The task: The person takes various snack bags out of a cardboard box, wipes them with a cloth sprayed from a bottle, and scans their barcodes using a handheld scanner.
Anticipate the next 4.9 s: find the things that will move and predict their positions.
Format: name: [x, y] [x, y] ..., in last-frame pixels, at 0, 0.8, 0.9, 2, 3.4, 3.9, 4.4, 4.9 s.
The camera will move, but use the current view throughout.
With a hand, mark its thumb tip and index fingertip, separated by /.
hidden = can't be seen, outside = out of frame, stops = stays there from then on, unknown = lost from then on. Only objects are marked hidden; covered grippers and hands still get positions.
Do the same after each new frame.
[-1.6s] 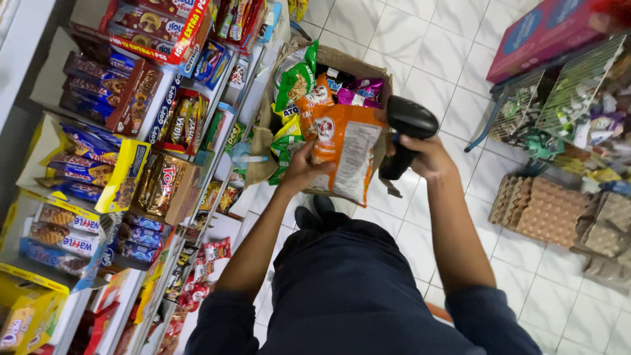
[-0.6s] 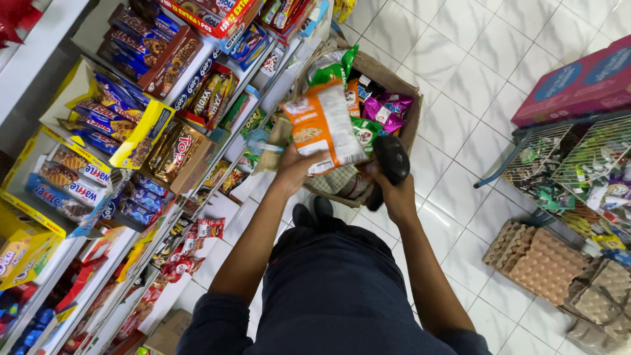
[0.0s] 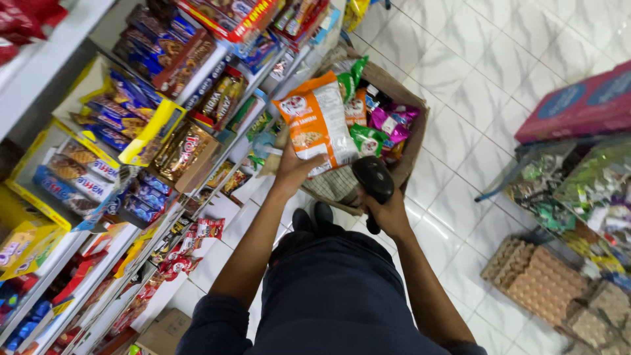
black handheld barcode scanner: [373, 181] [336, 160] [326, 161] [358, 130] [376, 137] [352, 138] [349, 139] [322, 85]
orange Dua Kelinci peanut bag: [317, 124] [281, 150] [275, 151] [330, 143] [296, 150] [297, 140] [255, 120] [195, 95]
checked wiping cloth: [333, 184] [333, 184] [333, 184] [341, 160] [339, 165] [324, 185] stops
left hand: [327, 157]/[310, 125] [297, 171]/[282, 152] [290, 171]/[275, 156] [339, 178]/[331, 152] [287, 167]/[302, 160] [283, 155]/[274, 141] [267, 148]/[236, 128] [174, 173]/[141, 136]
right hand: [360, 194]/[361, 188] [329, 174]/[334, 158] [323, 174]/[334, 154] [347, 141]/[356, 123] [357, 153]/[363, 143] [333, 163]/[336, 140] [319, 153]/[329, 136] [293, 124]/[277, 90]

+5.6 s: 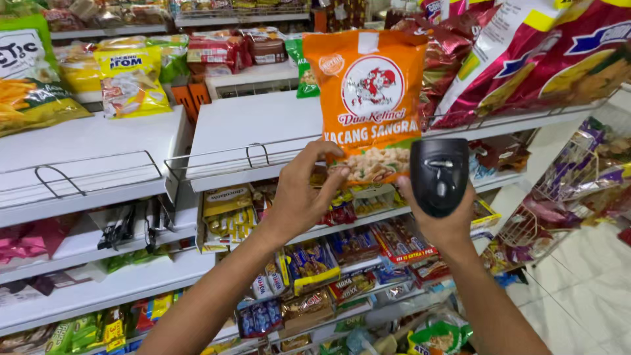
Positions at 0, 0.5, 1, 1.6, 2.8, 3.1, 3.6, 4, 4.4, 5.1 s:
black handheld barcode scanner: [439, 176] [380, 76] [353, 64] [334, 78] [467, 154] [534, 286] outside outside outside outside
orange Dua Kelinci peanut bag: [367, 106] [332, 24] [329, 19] [318, 27] [366, 65] hidden hidden hidden hidden hidden
left hand: [347, 170]/[340, 151] [327, 101]/[338, 79] [307, 72]/[322, 64] [309, 73]/[333, 61] [409, 149]/[415, 131] [488, 278]/[494, 264] outside outside outside outside
right hand: [403, 182]/[423, 165] [368, 93]/[378, 60] [364, 85]/[369, 68] [350, 97]/[350, 85] [451, 179]/[467, 148] [504, 291]/[514, 283] outside outside outside outside

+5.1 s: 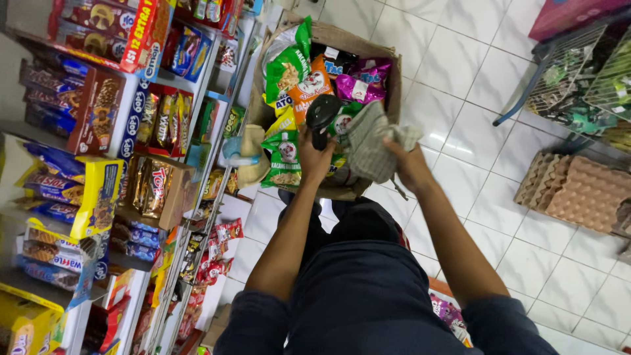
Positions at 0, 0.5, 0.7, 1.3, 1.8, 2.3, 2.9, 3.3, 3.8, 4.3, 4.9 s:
black handheld barcode scanner: [321, 117] [309, 116] [298, 121] [269, 147] [250, 139] [302, 151] [270, 156] [310, 147] [339, 130] [321, 154] [324, 174]
checked wiping cloth: [375, 143] [379, 147] [369, 121] [345, 129] [362, 143] [364, 132] [323, 110] [310, 115] stops
small green Dua Kelinci peanut bag: [345, 121] [341, 123] [330, 134] [315, 142] [320, 158] [322, 143] [295, 134] [284, 138] [291, 132] [277, 130] [268, 136]
left hand: [334, 139]/[323, 129] [329, 142]/[324, 131] [326, 145]/[320, 132] [299, 171]/[294, 162] [282, 152]/[277, 146] [321, 177]/[317, 162] [299, 174]/[287, 161] [317, 190]/[290, 165] [287, 171]/[278, 155] [277, 163]/[276, 151] [253, 167]/[262, 156]
right hand: [387, 141]/[385, 131] [390, 146]/[389, 136] [350, 154]/[356, 129] [342, 137]/[340, 121] [336, 175]/[335, 144] [335, 152]/[338, 136] [321, 140]/[332, 111] [306, 171]/[308, 157] [321, 156]/[323, 135] [308, 171]/[303, 158] [317, 197]/[317, 191]

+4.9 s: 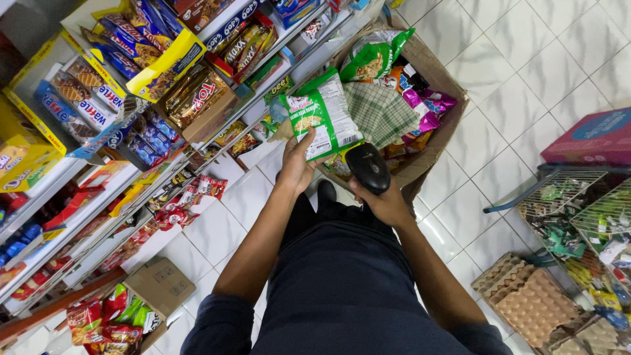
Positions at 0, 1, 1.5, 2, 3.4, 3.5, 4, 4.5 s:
black handheld barcode scanner: [368, 169] [386, 97] [369, 18] outside hidden hidden hidden hidden
small green Dua Kelinci peanut bag: [321, 116] [318, 101] [263, 87] hidden hidden hidden hidden hidden
left hand: [310, 129]/[320, 126] [300, 119]/[273, 86] [260, 118]/[245, 91] unknown
right hand: [351, 186]/[353, 181] [357, 124]/[361, 90] [320, 58]/[337, 23] unknown

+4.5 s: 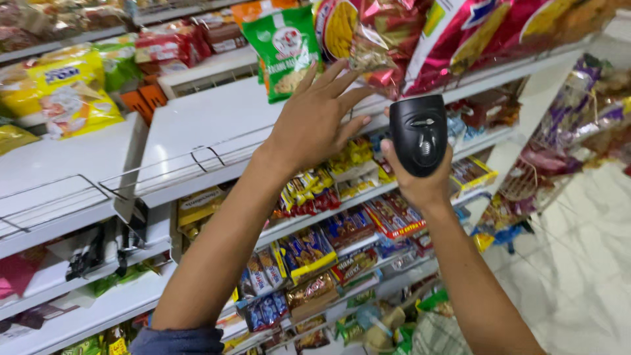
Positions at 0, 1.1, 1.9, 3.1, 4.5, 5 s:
black handheld barcode scanner: [418, 135] outside outside outside outside outside
checked wiping cloth: [439, 335] [439, 335] [439, 335] [559, 290] [566, 300] [615, 305]
large green Dua Kelinci peanut bag: [432, 299] [432, 299] [432, 299] [537, 258] [538, 312] [576, 330]
left hand: [368, 121]/[369, 92] outside outside/[443, 323] [473, 307]/[469, 303] outside outside
right hand: [385, 146]/[396, 119] outside outside outside outside outside

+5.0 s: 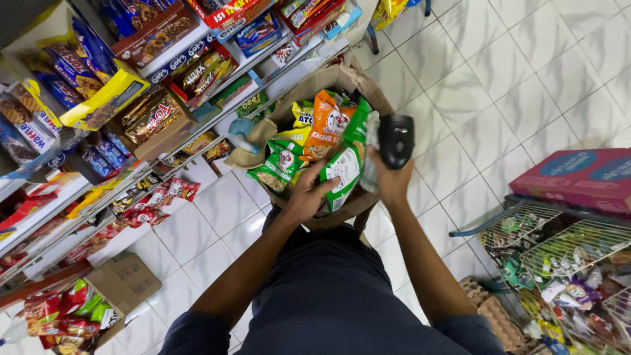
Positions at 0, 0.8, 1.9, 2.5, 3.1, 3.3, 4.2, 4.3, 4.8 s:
black handheld barcode scanner: [395, 141] [355, 161] [336, 171] [318, 163] [340, 156] [356, 144] [339, 142] [335, 140] [304, 176]
checked wiping cloth: [371, 153] [335, 168] [306, 229] [296, 155] [319, 173] [324, 146] [306, 142] [304, 141] [292, 138]
large green Dua Kelinci peanut bag: [345, 160] [313, 165] [295, 170] [273, 160] [289, 155] [286, 155] [303, 143] [298, 142] [247, 131]
left hand: [338, 179]/[336, 158] [309, 187]/[303, 177] [255, 175]/[267, 157] [271, 180]/[252, 146] [270, 166]/[259, 143] [269, 167]/[258, 146] [259, 167]/[259, 152] [257, 168]/[272, 162] [227, 147]/[237, 147]
right hand: [368, 151]/[376, 146] [334, 169]/[341, 164] [315, 185]/[317, 177] [295, 178]/[316, 158] [321, 172]/[330, 157] [330, 153]/[344, 149] [319, 158]/[315, 148] [319, 153]/[314, 146] [291, 191]/[297, 184]

